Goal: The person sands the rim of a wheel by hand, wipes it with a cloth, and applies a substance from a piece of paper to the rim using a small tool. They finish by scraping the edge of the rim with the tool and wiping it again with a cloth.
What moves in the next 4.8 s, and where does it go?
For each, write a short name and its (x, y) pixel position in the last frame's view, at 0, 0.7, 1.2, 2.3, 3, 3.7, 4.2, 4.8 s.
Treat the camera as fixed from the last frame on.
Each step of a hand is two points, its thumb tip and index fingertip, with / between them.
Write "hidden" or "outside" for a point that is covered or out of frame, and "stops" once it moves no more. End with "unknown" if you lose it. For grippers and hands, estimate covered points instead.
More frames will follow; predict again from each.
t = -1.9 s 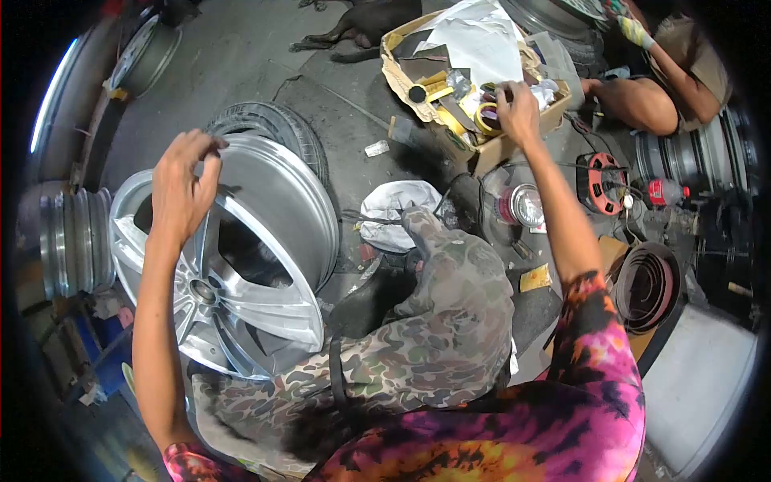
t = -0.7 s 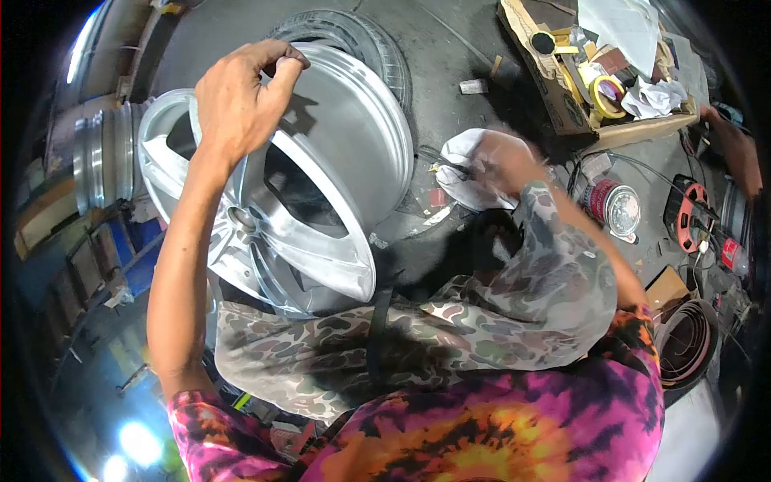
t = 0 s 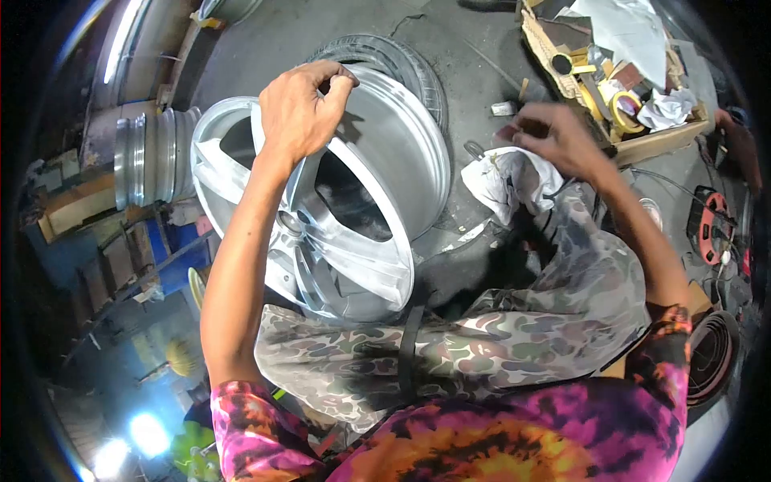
silver alloy wheel with five double spokes: (319, 193) (303, 212) (295, 217) (283, 219) (280, 226) (292, 220) (292, 219) (283, 223)
left hand: (342, 79)/(346, 80) (333, 73)/(345, 74) (335, 73)/(341, 74) (342, 70)/(340, 64) (341, 71)/(340, 68) (342, 74)/(341, 69) (341, 68)/(339, 62) (322, 65)/(333, 76)
right hand: (517, 144)/(515, 133) (378, 190)/(368, 164) (384, 213)/(358, 189) (405, 222)/(367, 203) (377, 204)/(359, 190) (384, 206)/(351, 178) (396, 220)/(369, 196) (399, 226)/(376, 205)

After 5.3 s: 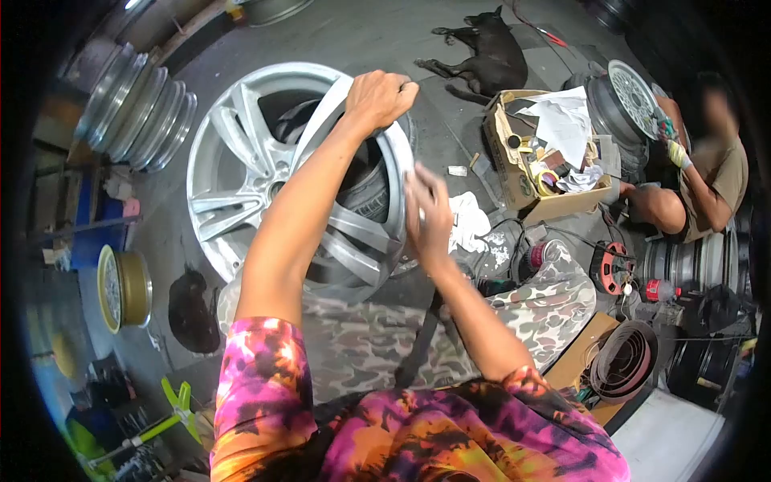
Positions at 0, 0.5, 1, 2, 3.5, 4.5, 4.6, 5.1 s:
silver alloy wheel with five double spokes: (299, 181) (291, 187) (290, 191) (315, 191) (295, 186) (310, 184) stops
small gray sandpaper piece: hidden hidden hidden (430, 195) (438, 175) (415, 146) (424, 172) (416, 141)
left hand: (409, 85)/(403, 88) (409, 87)/(404, 88) (410, 87)/(404, 86) (382, 174)/(382, 172) (313, 104)/(317, 113) stops
right hand: (408, 195)/(408, 178) (408, 159)/(407, 144) (413, 205)/(410, 186) (421, 192)/(421, 191) (406, 165)/(418, 175) (404, 153)/(406, 162) (408, 164)/(410, 172) (403, 151)/(407, 158)

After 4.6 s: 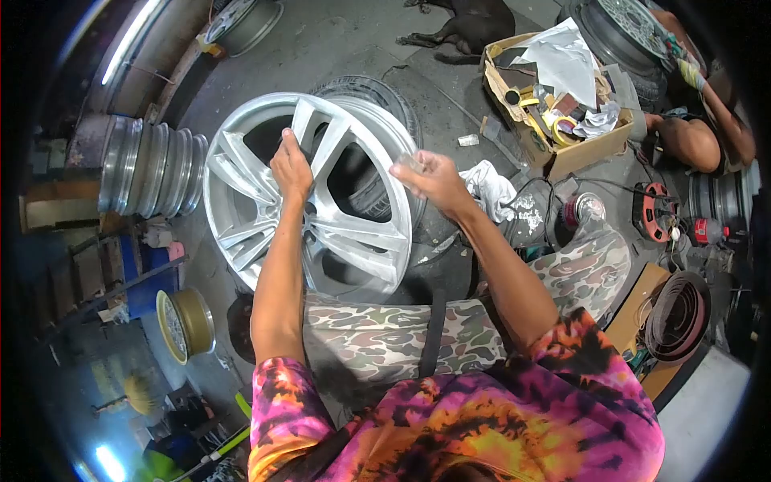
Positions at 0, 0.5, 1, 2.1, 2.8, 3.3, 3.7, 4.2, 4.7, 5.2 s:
silver alloy wheel with five double spokes: (313, 199) (315, 199) (313, 199) (322, 191) (304, 202) stops
small gray sandpaper piece: (410, 163) (390, 135) (411, 172) hidden hidden hidden hidden hidden hidden hidden
reddish sanding pad: (565, 104) (565, 104) (565, 104) hidden (504, 158) (403, 160) (387, 146) hidden hidden hidden
left hand: (286, 130)/(295, 135) (288, 130)/(297, 137) (285, 131)/(294, 135) (283, 136)/(294, 152) (286, 133)/(294, 136) stops
right hand: (388, 161)/(396, 166) (377, 150)/(389, 154) (394, 162)/(391, 169) (568, 105)/(567, 98) (518, 154)/(518, 143) (414, 150)/(416, 153) (388, 139)/(402, 127) (384, 150)/(397, 141) (378, 143)/(394, 126) (390, 152)/(401, 139)

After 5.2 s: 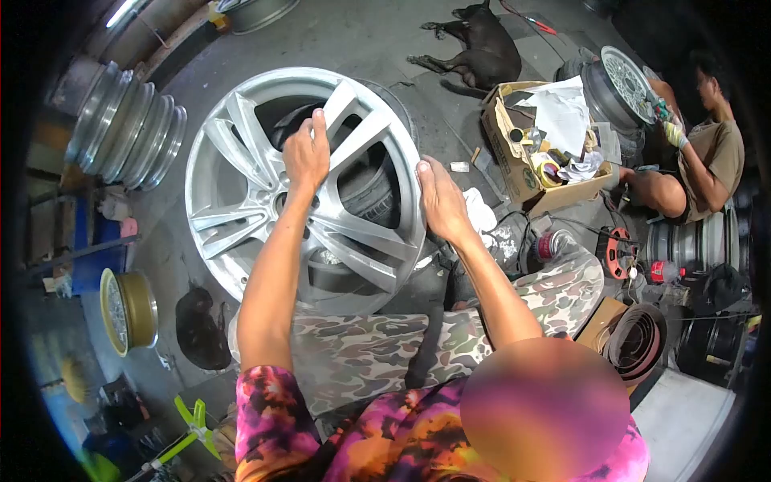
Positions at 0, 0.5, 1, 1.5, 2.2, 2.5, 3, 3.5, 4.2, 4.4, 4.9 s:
silver alloy wheel with five double spokes: (304, 193) (311, 192) (322, 190) (328, 191) (323, 192) (317, 192) stops
reddish sanding pad: hidden (410, 124) (424, 182) (434, 197) (433, 187) (432, 183) (431, 176) (420, 144) (430, 167) (424, 145) (427, 156)
left hand: (319, 112)/(319, 123) (318, 112)/(319, 122) (315, 112)/(314, 122) (310, 112)/(308, 135) (312, 111)/(311, 127) (314, 113)/(312, 124) stops
right hand: (421, 159)/(425, 150) (415, 128)/(396, 136) (423, 183)/(414, 182) (420, 206)/(435, 180) (425, 175)/(429, 154) (418, 168)/(425, 145) (425, 176)/(423, 169) (428, 155)/(415, 157) (413, 176)/(420, 157) (427, 151)/(418, 147) (429, 158)/(417, 161)

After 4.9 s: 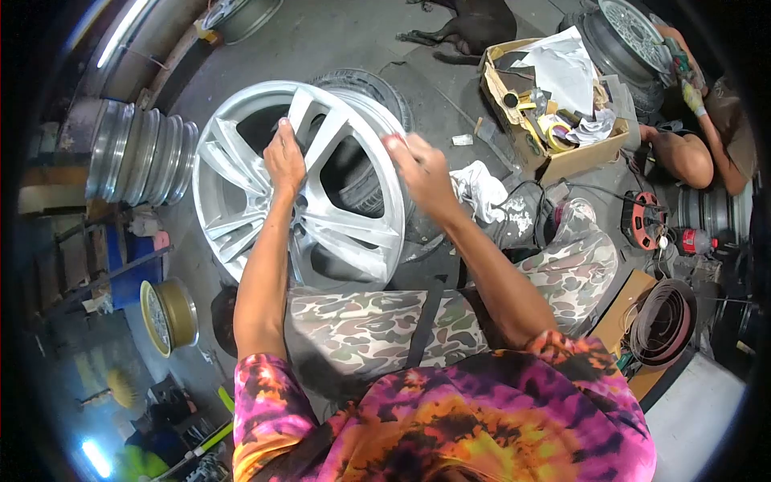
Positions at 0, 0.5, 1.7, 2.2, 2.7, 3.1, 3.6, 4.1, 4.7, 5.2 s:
reddish sanding pad: (393, 143) (397, 162) (405, 199) (402, 172) (403, 172) (387, 143) (397, 178) (468, 175) (429, 260) (396, 186)
right hand: (392, 145)/(385, 149) (391, 159)/(389, 158) (392, 208)/(396, 185) (393, 199)/(401, 176) (402, 173)/(394, 173) (387, 177)/(385, 156) (394, 192)/(386, 176) (464, 184)/(463, 167) (434, 254)/(440, 241) (479, 205)/(485, 194)

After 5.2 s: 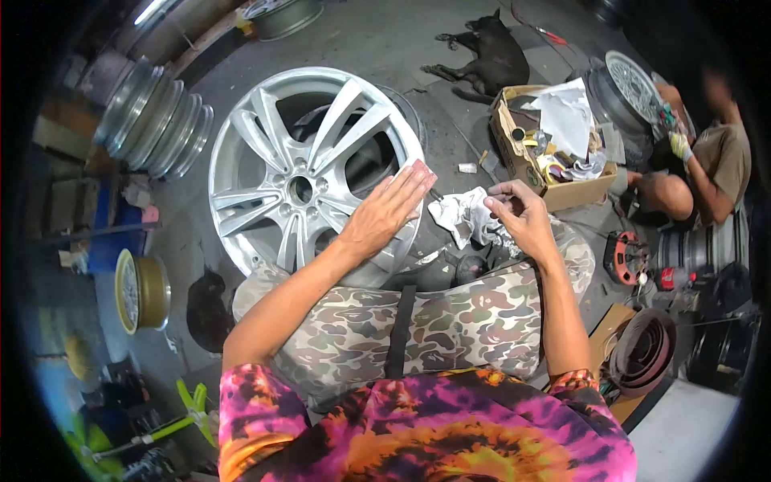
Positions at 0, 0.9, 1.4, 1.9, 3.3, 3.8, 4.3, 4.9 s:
small gray sandpaper piece: (502, 200) (501, 205) (498, 203) (499, 206) (497, 218) stops
reddish sanding pad: (419, 176) (421, 174) (421, 134) (428, 168) (415, 163) (413, 163) (412, 154) (420, 164)
left hand: (416, 208)/(432, 174) (415, 194)/(436, 169) (417, 173)/(439, 145) (414, 191)/(438, 169) (418, 180)/(432, 155) (423, 181)/(433, 152) (422, 170)/(428, 144) (417, 181)/(435, 160)
right hand: (488, 202)/(494, 195) (485, 203)/(491, 199) (486, 204)/(491, 201) (485, 206)/(491, 204) (483, 216)/(489, 214) (487, 220)/(493, 215) stops

